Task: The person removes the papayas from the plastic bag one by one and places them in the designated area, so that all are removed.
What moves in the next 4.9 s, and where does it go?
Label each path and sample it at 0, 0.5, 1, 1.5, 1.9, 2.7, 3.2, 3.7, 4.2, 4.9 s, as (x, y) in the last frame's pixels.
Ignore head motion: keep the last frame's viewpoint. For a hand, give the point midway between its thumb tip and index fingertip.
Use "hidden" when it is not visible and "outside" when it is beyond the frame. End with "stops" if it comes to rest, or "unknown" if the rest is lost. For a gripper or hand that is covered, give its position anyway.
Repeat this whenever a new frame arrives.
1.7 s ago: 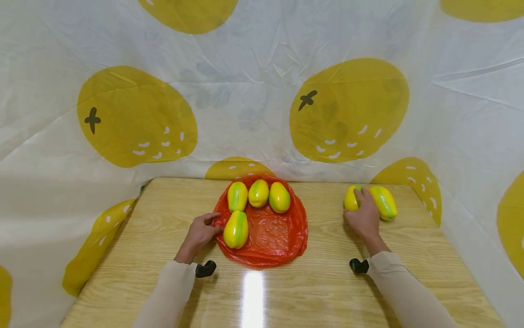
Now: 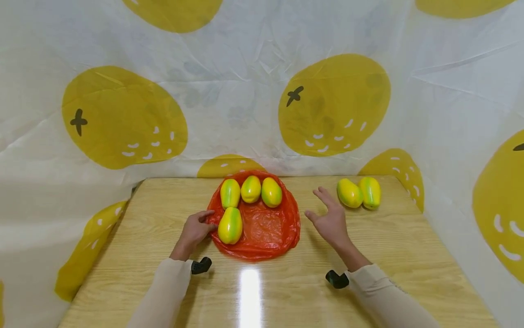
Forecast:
yellow-green papaya: (230, 226) (230, 226) (230, 226) (230, 226) (230, 226) (229, 225) (229, 225) (237, 224) (247, 225) (264, 224)
right hand: (316, 202) (295, 209) (271, 216) (253, 219) (237, 221) (226, 222) (226, 225) (236, 225) (247, 227) (263, 226)

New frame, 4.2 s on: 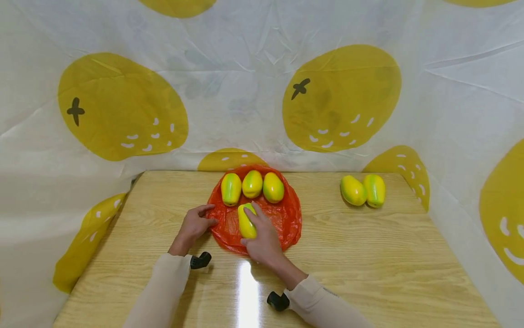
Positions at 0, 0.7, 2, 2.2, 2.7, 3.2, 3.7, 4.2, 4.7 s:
yellow-green papaya: (248, 221) (265, 221) (296, 216) (298, 215) (303, 210) (309, 206) (312, 203) (315, 198) (317, 197)
right hand: (248, 224) (264, 223) (296, 219) (298, 217) (303, 212) (309, 207) (312, 204) (315, 200) (317, 197)

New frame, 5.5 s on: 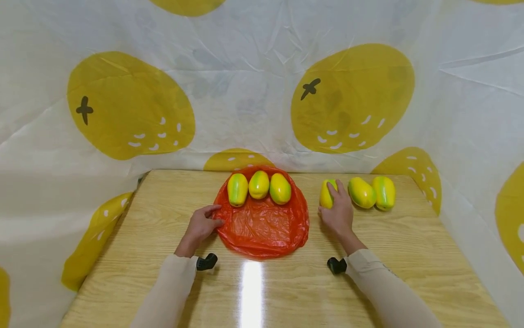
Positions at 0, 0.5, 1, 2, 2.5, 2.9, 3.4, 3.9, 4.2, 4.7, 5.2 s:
right hand: (331, 195) (334, 191) (335, 188) (334, 186) (336, 186) (335, 186) (334, 187) (329, 185) (327, 185) (320, 184) (304, 185)

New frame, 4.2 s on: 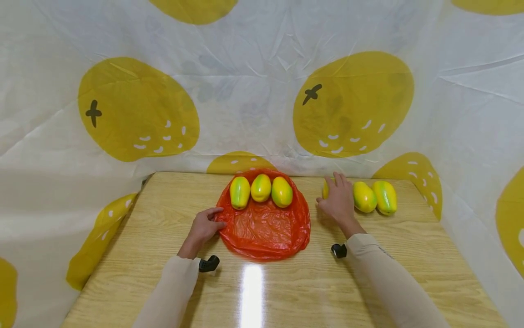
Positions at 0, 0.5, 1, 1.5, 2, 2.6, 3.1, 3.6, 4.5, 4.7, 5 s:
yellow-green papaya: (282, 192) (282, 192) (282, 192) (282, 192) (281, 191) (281, 191) (281, 191) (284, 193) (297, 196) (305, 195) (315, 197)
right hand: (328, 188) (321, 187) (306, 188) (290, 191) (281, 191) (280, 193) (283, 193) (287, 196) (303, 200) (310, 199) (320, 201)

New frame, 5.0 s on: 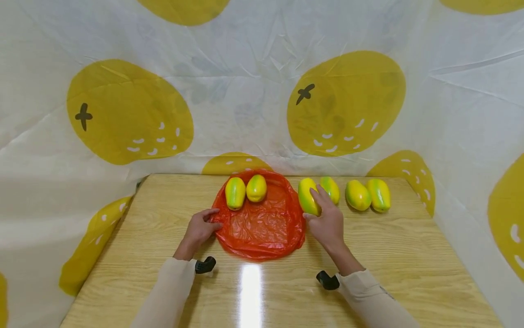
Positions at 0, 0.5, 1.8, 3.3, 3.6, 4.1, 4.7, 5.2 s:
yellow-green papaya: (309, 197) (320, 199) (348, 212) (380, 228) (383, 228) (387, 229) stops
right hand: (315, 201) (325, 204) (353, 216) (386, 230) (389, 231) (393, 231) (397, 231) (399, 230)

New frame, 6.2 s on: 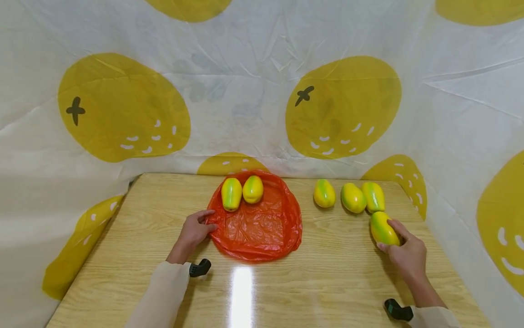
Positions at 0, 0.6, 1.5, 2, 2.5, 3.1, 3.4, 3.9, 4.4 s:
right hand: (393, 231) (391, 228) (387, 227) (368, 218) (342, 214) (307, 207) (294, 201) (275, 190) (261, 184)

